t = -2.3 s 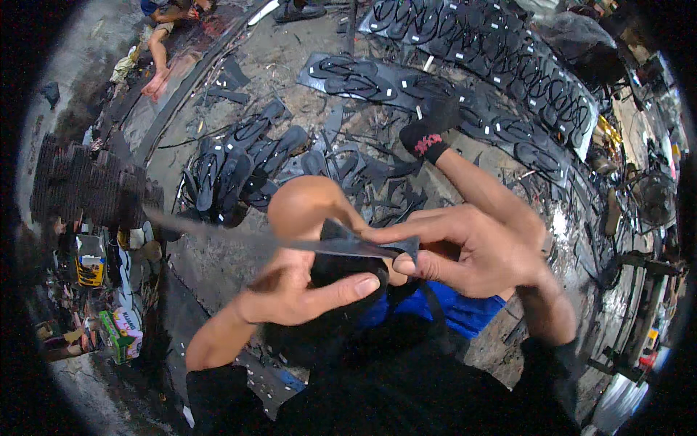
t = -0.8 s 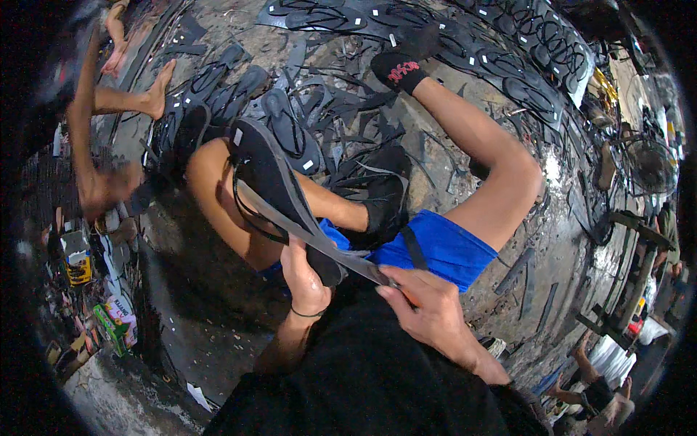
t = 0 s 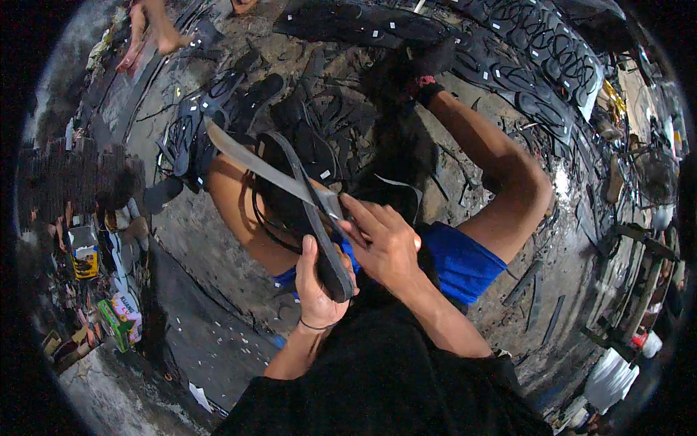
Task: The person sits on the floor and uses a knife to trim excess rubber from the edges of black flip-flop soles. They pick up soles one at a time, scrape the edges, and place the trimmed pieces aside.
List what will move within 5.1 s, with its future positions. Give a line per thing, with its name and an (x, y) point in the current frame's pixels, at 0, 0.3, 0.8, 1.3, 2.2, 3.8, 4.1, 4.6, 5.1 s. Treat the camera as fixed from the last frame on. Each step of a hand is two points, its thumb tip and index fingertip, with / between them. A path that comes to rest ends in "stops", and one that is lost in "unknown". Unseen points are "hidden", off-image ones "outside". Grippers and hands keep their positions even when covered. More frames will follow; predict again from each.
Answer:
long knife with orange handle: (296, 187) (357, 158) (525, 208) (544, 243) (487, 258) (395, 130) (416, 130) (381, 241) (353, 216)
black flip-flop: hidden hidden hidden hidden (330, 197) (341, 190) (336, 169) (327, 207) (323, 218)
left hand: (297, 238)/(332, 245) (310, 247)/(338, 252) (329, 173)/(341, 155) (306, 159)/(309, 131) (283, 112)/(283, 139) (355, 276)/(358, 248) (326, 191)/(349, 168) (323, 233)/(337, 209) (321, 242)/(344, 224)
right hand: (345, 225)/(347, 198) (359, 139)/(362, 133) (520, 214)/(512, 214) (526, 244)/(536, 240) (498, 253)/(500, 243) (432, 218)/(414, 164) (440, 238)/(438, 193) (427, 297)/(436, 275) (393, 263)/(396, 234)

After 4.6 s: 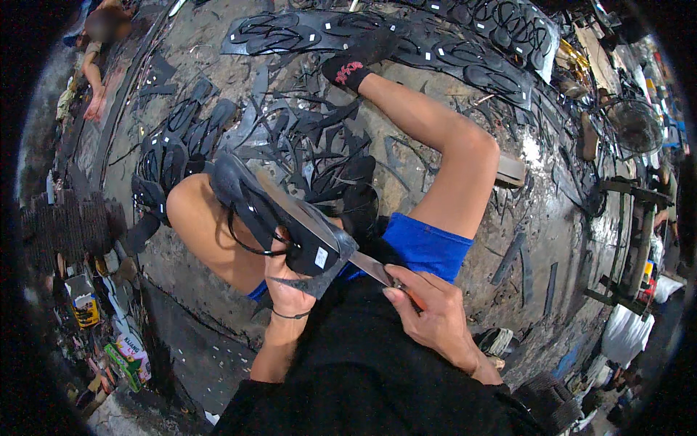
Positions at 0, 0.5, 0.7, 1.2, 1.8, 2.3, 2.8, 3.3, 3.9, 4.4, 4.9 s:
long knife with orange handle: (332, 242) (300, 223) (331, 178) (327, 170) (284, 254) (236, 169) (283, 123) (290, 243) (333, 169) (385, 175) (356, 216)
black flip-flop: (278, 218) (278, 228) (285, 242) (282, 217) (268, 242) (271, 240) (265, 257) (255, 285) (272, 275) (268, 174) (280, 202)
left hand: (278, 243)/(287, 219) (280, 252)/(301, 231) (294, 270)/(307, 253) (295, 241)/(283, 216) (268, 259)/(272, 244) (265, 266)/(280, 255) (228, 205)/(232, 188) (243, 243)/(246, 222) (284, 264)/(268, 223) (285, 168)/(293, 151) (296, 211)/(310, 193)
right hand: (389, 290)/(394, 267) (347, 261)/(345, 233) (345, 227)/(345, 217) (350, 224)/(355, 190) (344, 279)/(338, 254) (281, 200)/(275, 171) (339, 199)/(328, 171) (368, 265)/(365, 238) (359, 174)/(346, 152) (422, 247)/(428, 227) (400, 273)/(411, 246)

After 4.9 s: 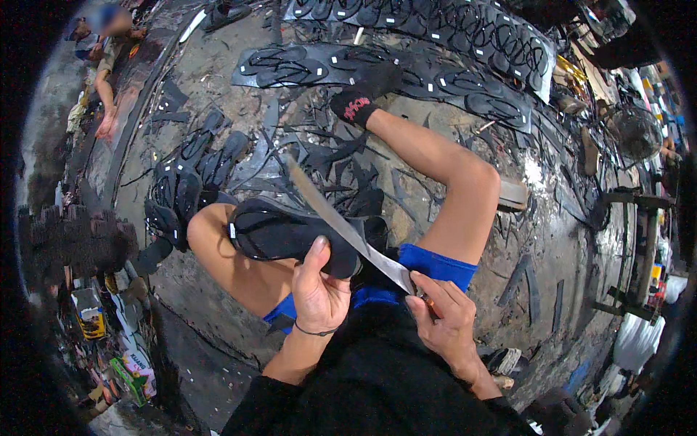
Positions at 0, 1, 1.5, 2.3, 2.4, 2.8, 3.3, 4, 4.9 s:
long knife with orange handle: (365, 249) (341, 274) (309, 277) (361, 214) (319, 258) (309, 290) (258, 291) hidden hidden
black flip-flop: (294, 237) (281, 266) (287, 264) (258, 298) (267, 313) (296, 322) (311, 322) hidden hidden
long rubber sheet of flip-flops: (430, 24) (430, 24) (430, 24) (430, 24) (430, 24) (430, 24) (430, 24) (430, 24) (446, 14)
left hand: (309, 245)/(322, 229) (294, 296)/(317, 290) (291, 290)/(321, 298) (203, 289)/(200, 268) (219, 296)/(218, 273) (271, 310)/(267, 288) (312, 332)/(314, 303) (144, 197)/(153, 197) (316, 167)/(313, 167)
right hand: (407, 301)/(416, 276) (386, 314)/(385, 294) (359, 308)/(359, 285) (388, 263)/(389, 238) (373, 292)/(372, 265) (388, 301)/(381, 273) (325, 302)/(313, 276) (500, 243)/(513, 244) (561, 89)/(555, 91)

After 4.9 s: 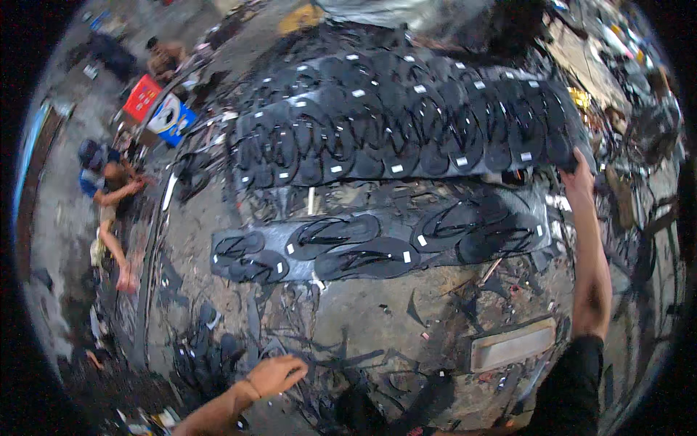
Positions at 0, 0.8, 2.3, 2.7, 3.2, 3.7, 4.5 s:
long rubber sheet of flip-flops: (403, 133) (323, 303) (389, 294) (417, 285) (396, 259) (408, 267) (444, 278)
left hand: (306, 373)/(306, 368) outside (355, 368)/(355, 356) (378, 396)/(366, 377) (318, 333)/(330, 325) (360, 371)/(363, 378) (395, 399)/(414, 398)
right hand: (579, 148)/(572, 151) outside/(425, 428) (440, 372)/(453, 350) (461, 319)/(476, 310) (438, 339)/(448, 326) (459, 364)/(472, 341) (432, 414)/(485, 363)

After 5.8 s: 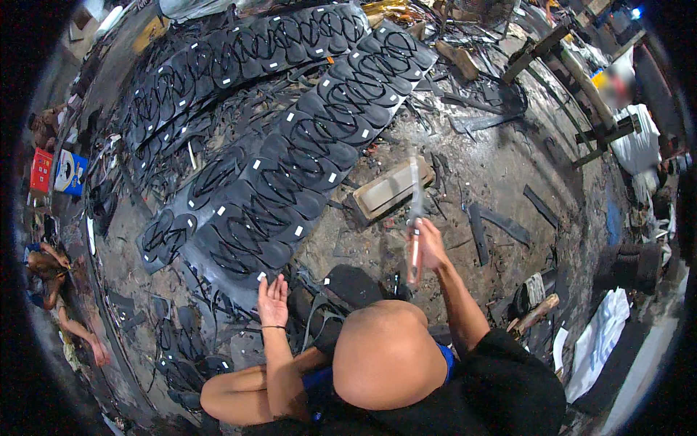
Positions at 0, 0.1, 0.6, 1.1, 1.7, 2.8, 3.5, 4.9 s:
long knife with orange handle: (415, 216) (392, 206) (462, 212) (412, 227) (444, 181) (418, 190) (526, 199) hidden
long rubber sheet of flip-flops: (305, 158) (305, 158) (305, 158) (305, 158) (305, 158) (308, 158) (269, 141) (292, 215)
left hand: (260, 278)/(267, 274) (260, 282)/(269, 278) (367, 236)/(347, 205) (398, 224)/(375, 199) (400, 220)/(377, 196) (262, 283)/(237, 291) (248, 212)/(261, 200) (237, 378)/(262, 376)
right hand: (420, 220)/(413, 223) (396, 212)/(392, 217) (451, 224)/(453, 210) (421, 251)/(425, 233) (438, 219)/(445, 195) (429, 210)/(425, 217) (521, 230)/(502, 217) (252, 296)/(252, 285)

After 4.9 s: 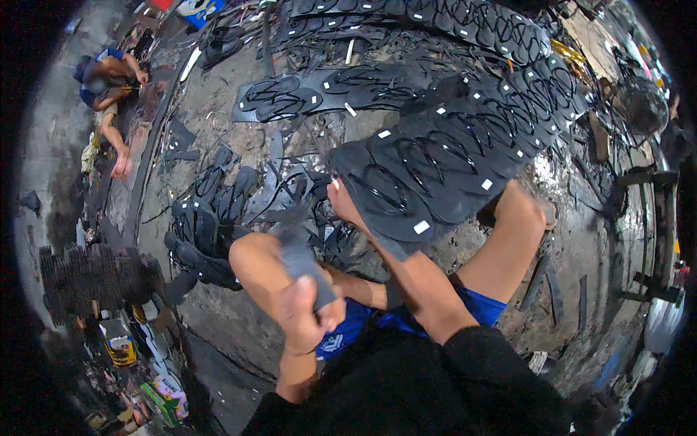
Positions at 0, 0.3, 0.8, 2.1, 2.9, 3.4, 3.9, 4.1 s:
long knife with orange handle: hidden (381, 216) (428, 243) (373, 210) (329, 178) (365, 254) (364, 300) (356, 296)
long rubber sheet of flip-flops: (463, 147) (463, 147) (447, 153) stops
black flip-flop: hidden hidden (334, 187) (349, 214) (336, 286) (290, 307) (312, 328) (323, 328)
left hand: (284, 255)/(310, 268) (359, 230)/(369, 227) (350, 209)/(354, 203) (352, 238)/(361, 229) (352, 338)/(349, 312) (254, 253)/(263, 241) (295, 288)/(305, 270) (323, 300)/(332, 284)
right hand: (335, 196)/(340, 187) (379, 259)/(386, 243) (430, 299)/(437, 279) (390, 236)/(382, 216) (319, 242)/(332, 235) (420, 298)/(413, 280) (419, 323)/(417, 303) (427, 322)/(421, 298)

